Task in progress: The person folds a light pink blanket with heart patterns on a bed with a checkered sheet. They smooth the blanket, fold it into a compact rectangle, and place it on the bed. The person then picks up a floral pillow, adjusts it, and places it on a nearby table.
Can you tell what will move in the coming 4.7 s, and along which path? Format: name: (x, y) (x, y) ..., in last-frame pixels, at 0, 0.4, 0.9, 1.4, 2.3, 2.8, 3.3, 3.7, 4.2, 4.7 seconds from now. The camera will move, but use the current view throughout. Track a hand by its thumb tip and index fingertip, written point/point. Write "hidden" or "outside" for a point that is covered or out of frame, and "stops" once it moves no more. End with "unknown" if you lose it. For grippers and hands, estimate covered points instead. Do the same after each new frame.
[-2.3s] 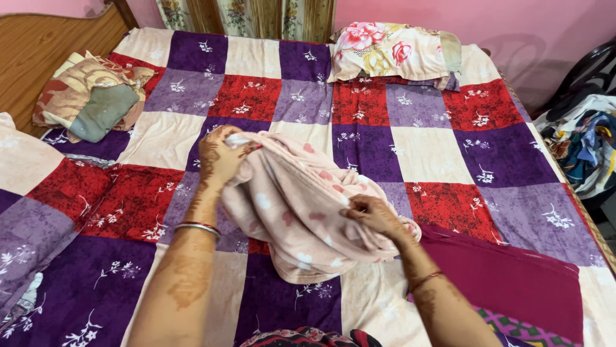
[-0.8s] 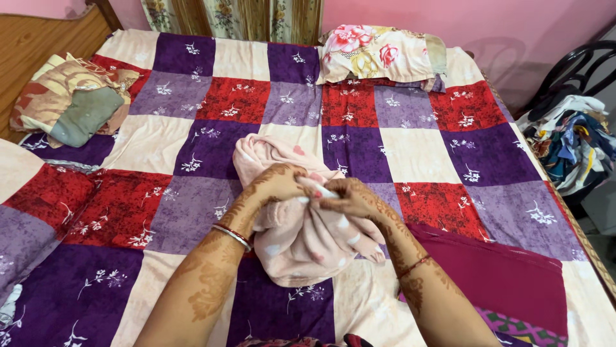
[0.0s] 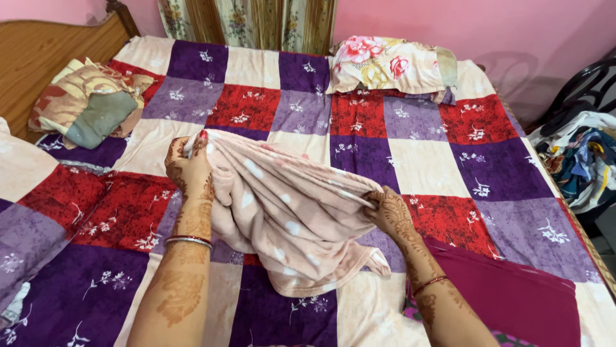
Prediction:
light pink blanket with hearts: (287, 210) (287, 211) (285, 212) (289, 216) (266, 196) (296, 174) (285, 200) (284, 200) (275, 201) (274, 201)
left hand: (202, 136)/(193, 144) (205, 156)/(197, 165) (207, 155)/(199, 164) (199, 153)/(188, 159) (146, 107)/(132, 114) (341, 33)/(307, 1) (374, 200)/(352, 186) (340, 205)/(332, 188) (330, 193)/(322, 184) (325, 196)/(324, 192)
right hand: (363, 211)/(365, 199) (362, 211)/(366, 195) (364, 216)/(372, 197) (374, 235)/(371, 218) (345, 181)/(351, 183) (370, 179)/(385, 163) (358, 225)/(355, 222) (353, 216)/(350, 207) (352, 209)/(351, 195) (337, 206)/(340, 191)

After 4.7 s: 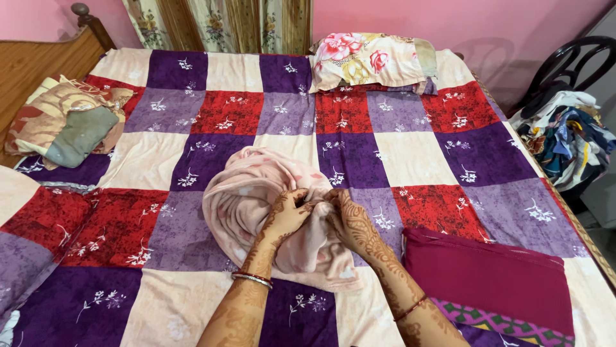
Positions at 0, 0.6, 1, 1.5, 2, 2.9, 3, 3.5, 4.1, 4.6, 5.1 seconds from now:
light pink blanket with hearts: (265, 212) (279, 222) (277, 203) (269, 200) (249, 203) (253, 16) outside outside outside outside (284, 13)
left hand: (315, 202)/(314, 198) (311, 185)/(301, 176) (237, 126)/(233, 113) (177, 143)/(171, 128) (130, 158)/(126, 140) outside outside outside outside outside outside
right hand: (328, 211)/(329, 196) (321, 214)/(329, 189) (337, 243)/(339, 226) (361, 219)/(365, 210) (357, 192)/(365, 186) outside outside outside outside outside outside

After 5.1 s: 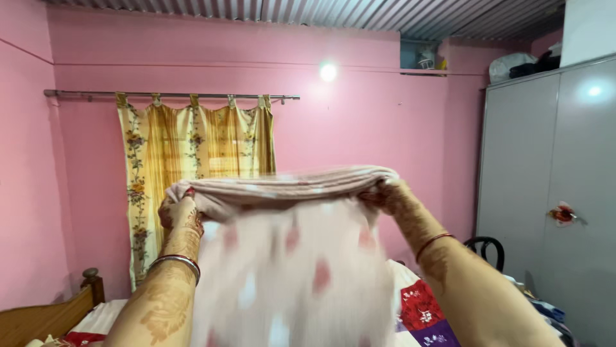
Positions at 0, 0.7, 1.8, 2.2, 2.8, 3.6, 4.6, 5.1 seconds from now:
light pink blanket with hearts: (291, 260) (282, 235) (328, 238) (330, 197) outside outside outside outside
left hand: (187, 168)/(174, 166) (177, 171)/(154, 157) (269, 181)/(249, 181) (246, 129)/(228, 125) outside outside outside outside
right hand: (380, 177)/(384, 170) (391, 162)/(394, 154) (407, 189)/(410, 181) (430, 114)/(436, 102) outside outside outside outside

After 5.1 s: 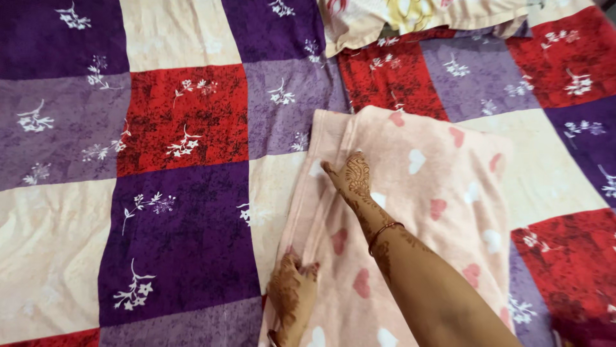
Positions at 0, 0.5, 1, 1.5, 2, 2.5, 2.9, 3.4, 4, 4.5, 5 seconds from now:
light pink blanket with hearts: (395, 227) (394, 220) (378, 260) (381, 296) outside outside hidden outside outside outside (360, 327)
left hand: (315, 264)/(299, 260) (284, 259)/(272, 261) (320, 249)/(312, 251) (311, 272)/(308, 273) outside unknown
right hand: (326, 165)/(346, 165) (316, 147)/(322, 146) (466, 295)/(487, 294) (492, 331)/(482, 325) outside unknown

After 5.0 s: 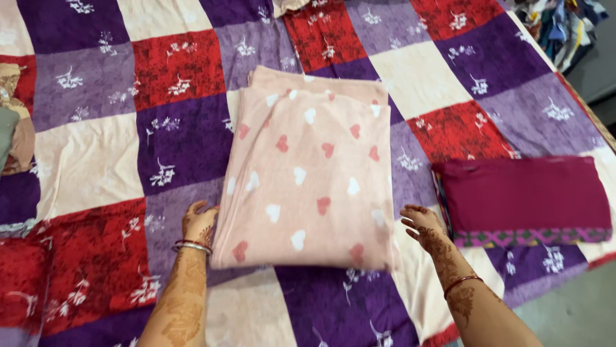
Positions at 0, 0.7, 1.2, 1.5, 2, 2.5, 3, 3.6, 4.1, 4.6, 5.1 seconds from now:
light pink blanket with hearts: (308, 173) (321, 136) (321, 112) (315, 108) (316, 117) (308, 138) (308, 150) (317, 254) (307, 191) (310, 200) (310, 200)
left hand: (218, 206)/(205, 201) (280, 102)/(271, 72) (281, 62)/(273, 42) (314, 78)/(306, 54) (301, 101)/(286, 82) (280, 218)/(290, 190) (276, 231)/(277, 201) (252, 269)/(261, 251) (320, 200)/(314, 168) (317, 188)/(303, 162) (271, 187)/(229, 173)
right hand: (404, 210)/(406, 207) (359, 112)/(376, 89) (370, 72)/(377, 66) (337, 78)/(343, 57) (354, 115)/(364, 98) (354, 227)/(343, 195) (363, 235)/(353, 215) (414, 220)/(402, 209) (337, 195)/(342, 168) (339, 190)/(346, 168) (364, 193)/(380, 178)

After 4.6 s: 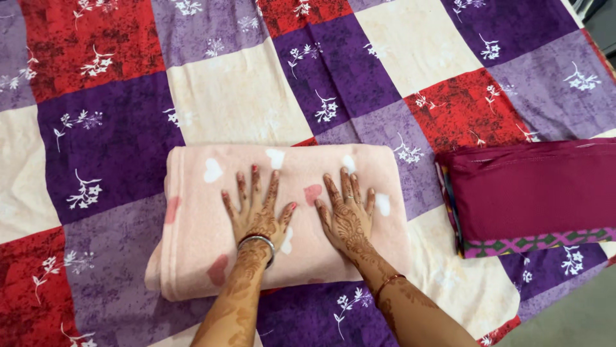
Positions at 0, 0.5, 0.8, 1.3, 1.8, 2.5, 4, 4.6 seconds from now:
light pink blanket with hearts: (284, 218) (284, 218) (286, 219) (295, 239) (405, 341) outside outside outside
left hand: (292, 206)/(272, 172) (233, 204)/(176, 188) (214, 211)/(165, 231) (197, 256)/(172, 253) outside/(319, 323) (520, 239)/(467, 223) (549, 275)/(511, 256) outside
right hand: (321, 205)/(330, 176) (353, 206)/(373, 186) (375, 206)/(402, 214) (387, 216)/(391, 235) (513, 303)/(515, 308) outside outside outside

